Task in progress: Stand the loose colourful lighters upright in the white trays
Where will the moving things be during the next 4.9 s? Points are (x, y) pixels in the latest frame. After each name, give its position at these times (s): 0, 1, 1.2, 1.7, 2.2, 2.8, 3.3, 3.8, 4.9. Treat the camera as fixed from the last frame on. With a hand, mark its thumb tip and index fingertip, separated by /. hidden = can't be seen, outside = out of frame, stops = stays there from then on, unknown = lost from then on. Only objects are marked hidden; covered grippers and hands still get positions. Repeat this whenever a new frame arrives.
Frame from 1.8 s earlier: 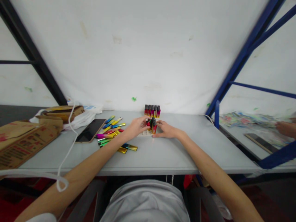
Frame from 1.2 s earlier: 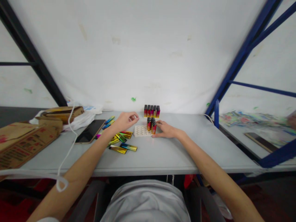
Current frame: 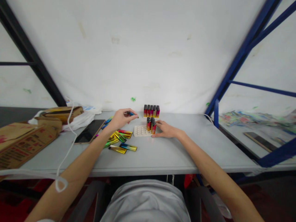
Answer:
blue and yellow lighter: (131, 114) (140, 122) (140, 122) (140, 122) (141, 122) (142, 119) (149, 126) stops
silver and yellow lighter: (116, 122) (116, 122) (116, 122) (116, 122) (116, 122) (116, 122) (116, 122) (116, 122) (121, 116)
left hand: (139, 116)/(136, 116) (146, 121)/(139, 128) (144, 122)/(139, 128) (144, 122)/(140, 128) (148, 122)/(142, 127) (147, 118)/(144, 120) (149, 122)/(150, 121) (151, 125)/(152, 124) (122, 116)/(121, 117)

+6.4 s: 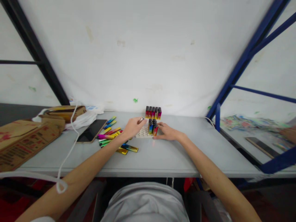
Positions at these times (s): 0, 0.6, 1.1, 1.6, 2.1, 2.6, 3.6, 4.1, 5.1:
silver and yellow lighter: (140, 121) (145, 120) (149, 128) (151, 131) (153, 129) stops
blue and yellow lighter: (111, 120) (111, 120) (111, 120) (111, 120) (111, 120) (111, 120) (111, 120) (122, 118) (143, 120)
blue and yellow lighter: (130, 148) (130, 148) (130, 148) (130, 148) (130, 148) (132, 148) (137, 139) stops
gold metallic lighter: (122, 151) (122, 151) (122, 151) (122, 151) (122, 151) (125, 152) (133, 136) (131, 137) (131, 137)
left hand: (147, 120)/(140, 126) (151, 121)/(148, 122) (153, 123)/(154, 123) (154, 130)/(155, 126) (129, 114)/(128, 114) (127, 144)/(130, 132) (136, 127)/(135, 124) (122, 118)/(120, 118) (147, 119)/(144, 121)

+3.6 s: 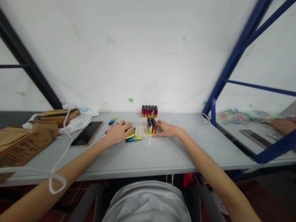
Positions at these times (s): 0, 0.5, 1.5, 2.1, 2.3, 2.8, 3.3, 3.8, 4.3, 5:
blue and yellow lighter: (113, 121) (117, 119) (136, 119) (134, 120) (135, 121) (135, 120) (135, 119) (141, 125) (144, 123) (145, 123)
left hand: (132, 127)/(132, 124) (118, 119)/(116, 119) (143, 119)/(141, 121) (141, 118)/(136, 126) (140, 121)/(137, 127) (143, 118)/(138, 126) (144, 118)/(139, 120) (146, 120)/(145, 122) (147, 122)/(147, 120) (130, 119)/(133, 116)

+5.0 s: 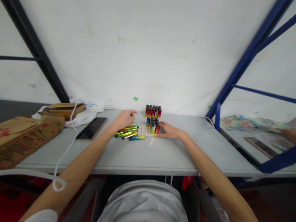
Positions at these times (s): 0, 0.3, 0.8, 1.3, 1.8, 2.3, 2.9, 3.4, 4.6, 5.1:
blue and yellow lighter: (123, 122) (124, 122) (129, 110) (141, 118) (140, 120) (139, 120) (146, 120) (148, 124) stops
left hand: (134, 118)/(137, 114) (125, 121)/(123, 122) (132, 108)/(132, 108) (148, 118)/(143, 125) (143, 116)/(139, 124) (141, 115)/(138, 122) (148, 120)/(147, 119) (150, 124)/(150, 122) (143, 119)/(140, 121) (129, 125)/(127, 124)

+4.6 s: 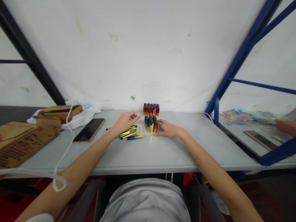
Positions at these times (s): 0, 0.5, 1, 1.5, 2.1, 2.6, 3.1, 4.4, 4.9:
red and gold lighter: hidden (127, 123) (133, 112) (140, 118) (137, 120) (141, 118) (147, 124) stops
magenta and gold lighter: (113, 129) (113, 129) (113, 129) (113, 129) (113, 129) (113, 129) (113, 129) (116, 129) (129, 107)
left hand: (140, 118)/(138, 120) (128, 125)/(125, 124) (135, 112)/(133, 113) (143, 113)/(145, 119) (139, 116)/(135, 124) (147, 117)/(143, 120) (149, 124)/(149, 123) (115, 132)/(115, 129) (131, 110)/(129, 107)

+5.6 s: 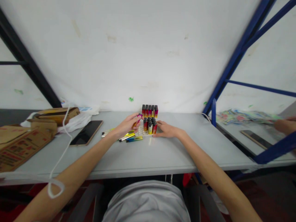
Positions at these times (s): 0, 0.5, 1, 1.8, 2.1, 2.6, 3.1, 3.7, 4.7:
magenta and gold lighter: (137, 120) (136, 123) (138, 121) (146, 127) stops
green and gold lighter: hidden hidden hidden hidden hidden (112, 132) (128, 114) (136, 122) (134, 121)
left hand: (142, 116)/(143, 120) (139, 119)/(137, 126) (143, 116)/(141, 121) (148, 127)/(149, 123) (148, 129)/(150, 121) (128, 126)/(127, 124) (132, 120)/(129, 117) (141, 117)/(140, 122) (139, 120)/(135, 126)

